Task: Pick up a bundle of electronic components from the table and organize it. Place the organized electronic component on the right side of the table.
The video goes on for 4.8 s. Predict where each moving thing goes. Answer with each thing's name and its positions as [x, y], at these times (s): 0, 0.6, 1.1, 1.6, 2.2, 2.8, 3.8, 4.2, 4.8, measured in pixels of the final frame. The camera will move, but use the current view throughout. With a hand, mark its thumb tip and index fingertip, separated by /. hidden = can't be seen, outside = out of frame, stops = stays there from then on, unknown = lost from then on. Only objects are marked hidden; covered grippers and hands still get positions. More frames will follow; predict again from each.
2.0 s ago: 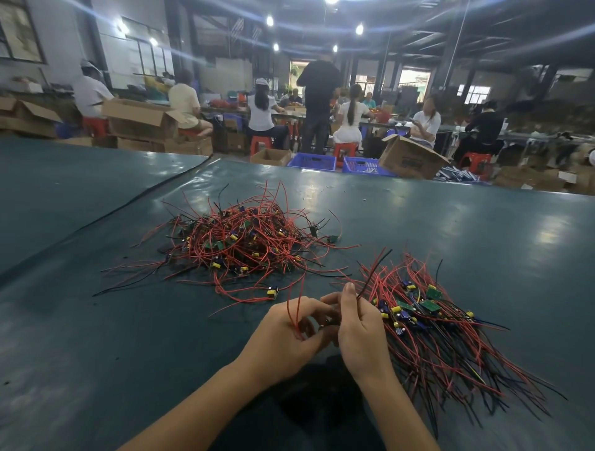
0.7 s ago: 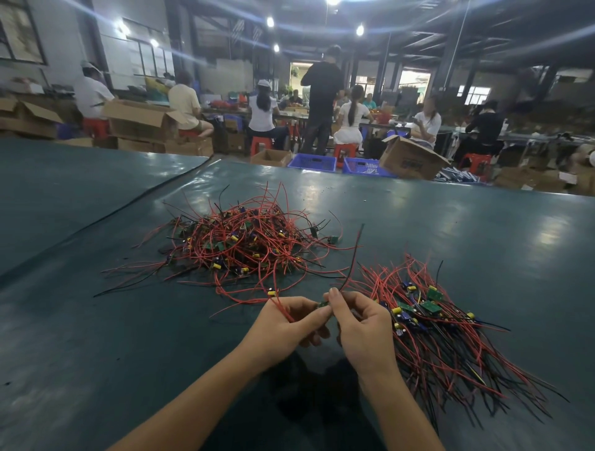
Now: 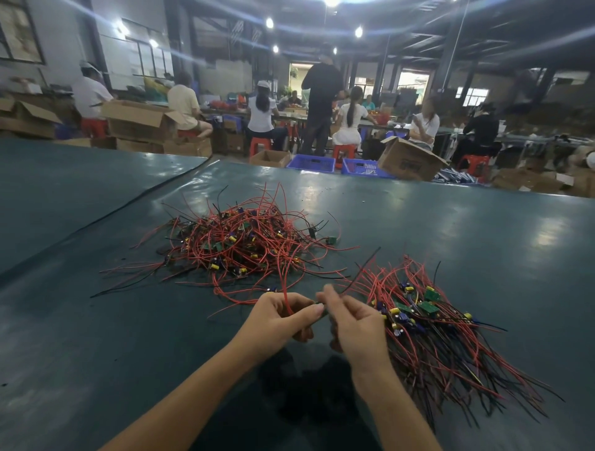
small circuit board with red and black wires: [321, 308] [304, 293] [310, 305] [319, 323] [311, 325] [296, 306] [309, 298] [316, 295] [408, 292]
left hand: [323, 309]/[323, 316] [304, 288]/[304, 298] [315, 288]/[326, 323] [334, 307]/[330, 335] [323, 314]/[322, 335] [300, 291]/[309, 309] [311, 290]/[315, 295] [311, 295]/[323, 299] [264, 292]/[263, 277]
right hand: [326, 286]/[316, 303] [384, 275]/[369, 282] [313, 293]/[301, 310] [334, 286]/[324, 295] [321, 289]/[311, 305] [358, 293]/[354, 296] [303, 303]/[302, 289] [326, 289]/[315, 308] [408, 283]/[395, 281]

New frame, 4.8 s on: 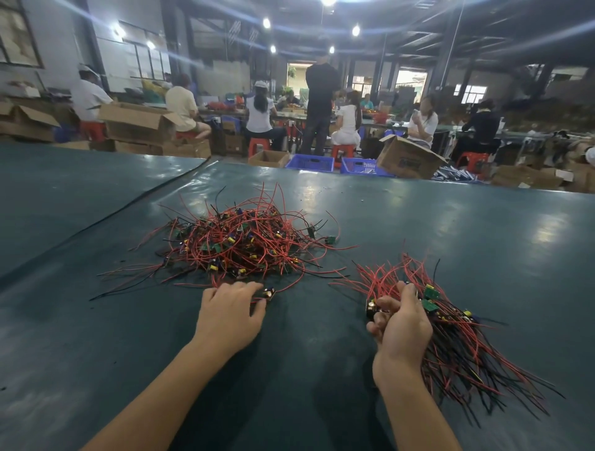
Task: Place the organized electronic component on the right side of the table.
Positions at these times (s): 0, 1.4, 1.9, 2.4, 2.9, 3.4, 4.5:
small circuit board with red and black wires: [268, 293] [343, 301] [335, 303] [319, 305] [296, 303] [297, 308] [298, 298]
left hand: [263, 293]/[262, 277] [304, 299]/[303, 255] [308, 293]/[248, 240] [315, 292]/[320, 307] [286, 274]/[297, 298] [320, 297]/[321, 298] [308, 288]/[311, 292]
right hand: [407, 282]/[394, 280] [348, 288]/[344, 296] [339, 286]/[335, 298] [324, 288]/[317, 300] [336, 290]/[331, 300] [342, 287]/[337, 297] [328, 282]/[311, 290]

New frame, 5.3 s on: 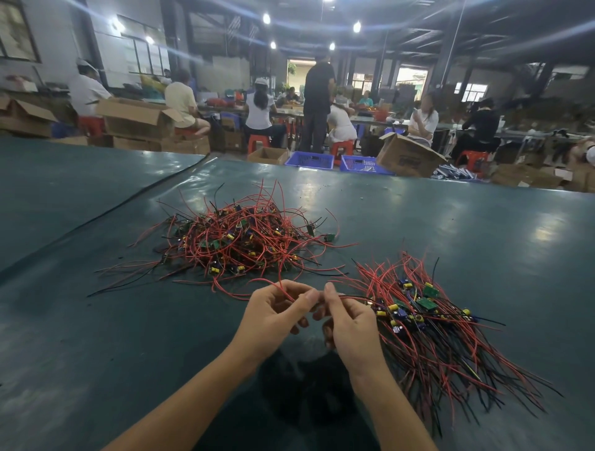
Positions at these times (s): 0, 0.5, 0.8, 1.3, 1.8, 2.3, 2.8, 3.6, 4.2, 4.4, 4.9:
small circuit board with red and black wires: [303, 301] [298, 305] [294, 304] [307, 311] [320, 310] [319, 307] [322, 317] [291, 291] [291, 299] [283, 293] [266, 289]
left hand: [316, 295]/[316, 297] [320, 303]/[315, 310] [316, 298]/[310, 310] [328, 307]/[328, 313] [314, 287]/[333, 326] [325, 308]/[316, 295] [340, 319]/[326, 343] [311, 286]/[318, 307] [311, 298]/[317, 313] [306, 293]/[306, 305] [277, 268]/[295, 275]
right hand: [325, 282]/[305, 303] [342, 285]/[315, 298] [367, 282]/[340, 291] [335, 287]/[313, 316] [375, 279]/[340, 292] [372, 277]/[338, 291] [362, 278]/[331, 288] [314, 296]/[307, 307] [329, 291]/[321, 308] [347, 283]/[338, 296] [365, 279]/[331, 285]

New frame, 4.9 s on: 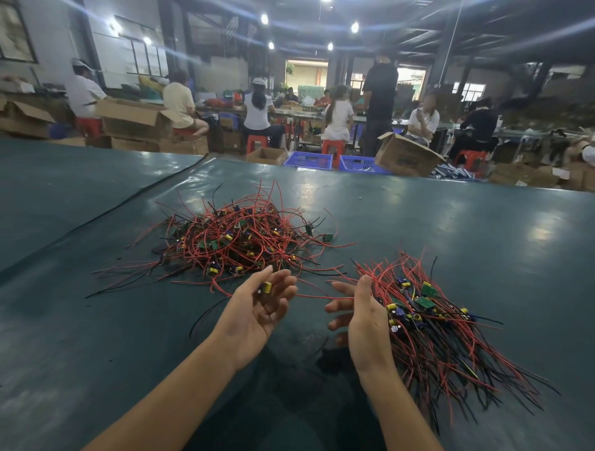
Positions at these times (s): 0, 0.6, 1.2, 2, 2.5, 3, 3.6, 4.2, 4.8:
small circuit board with red and black wires: [265, 288] [282, 294] [301, 316] [306, 312] [289, 300] [303, 318] [302, 313] [307, 310] [292, 293]
left hand: [277, 268]/[294, 275] [283, 269]/[313, 278] [316, 301]/[325, 319] [314, 291]/[320, 330] [301, 283]/[298, 314] [318, 311]/[326, 315] [312, 301]/[316, 321] [310, 299]/[317, 312] [292, 280]/[308, 293]
right hand: [364, 278]/[330, 284] [307, 291]/[292, 304] [340, 284]/[336, 299] [315, 290]/[308, 307] [355, 282]/[345, 284] [376, 280]/[367, 282] [326, 281]/[334, 277] [322, 289]/[312, 302] [320, 287]/[303, 297]

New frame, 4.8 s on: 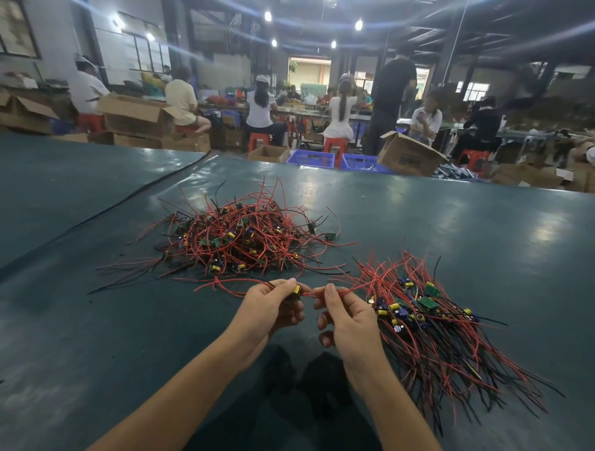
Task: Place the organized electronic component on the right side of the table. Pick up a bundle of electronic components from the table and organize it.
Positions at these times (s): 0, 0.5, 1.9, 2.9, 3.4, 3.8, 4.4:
small circuit board with red and black wires: [295, 291] [295, 306] [309, 317] [418, 274] hidden hidden hidden
left hand: [295, 279]/[310, 292] [309, 294]/[313, 307] [327, 308]/[329, 329] [442, 243]/[423, 284] [256, 239]/[262, 236] [238, 247]/[231, 226] [298, 290]/[302, 284]
right hand: [323, 286]/[306, 295] [342, 288]/[325, 289] [383, 280]/[370, 281] [354, 292]/[344, 306] [339, 289]/[333, 286] [331, 291]/[328, 288] [324, 290]/[318, 288]

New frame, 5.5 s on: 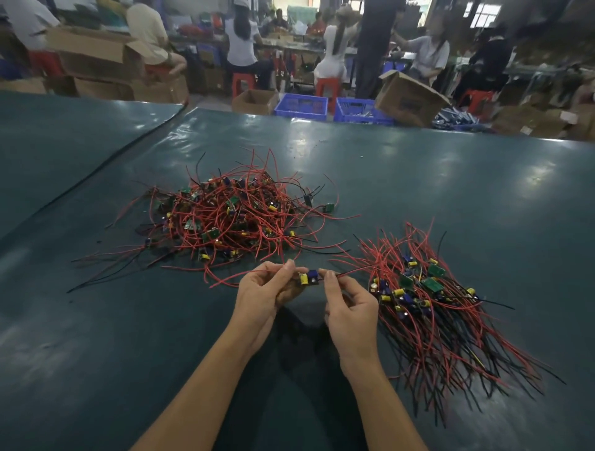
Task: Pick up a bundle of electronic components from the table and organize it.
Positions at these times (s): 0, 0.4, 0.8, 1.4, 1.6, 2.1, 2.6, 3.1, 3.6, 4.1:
small circuit board with red and black wires: [310, 277] [302, 283] [288, 279] [292, 278] [274, 266] [298, 287] [313, 287] [308, 288] [298, 283] [308, 286]
left hand: [293, 263]/[296, 271] [314, 282]/[314, 278] [303, 277]/[303, 272] [306, 277]/[305, 273] [282, 263]/[285, 261] [311, 281]/[319, 267] [312, 286]/[325, 273] [316, 273]/[326, 299] [298, 267]/[303, 305] [310, 275]/[309, 310]
right hand: [329, 273]/[317, 271] [324, 276]/[311, 276] [377, 264]/[364, 260] [380, 267]/[366, 265] [365, 265]/[348, 264] [331, 272]/[311, 274] [321, 275]/[302, 280] [316, 279]/[305, 276] [365, 267]/[351, 269] [315, 274]/[303, 278]

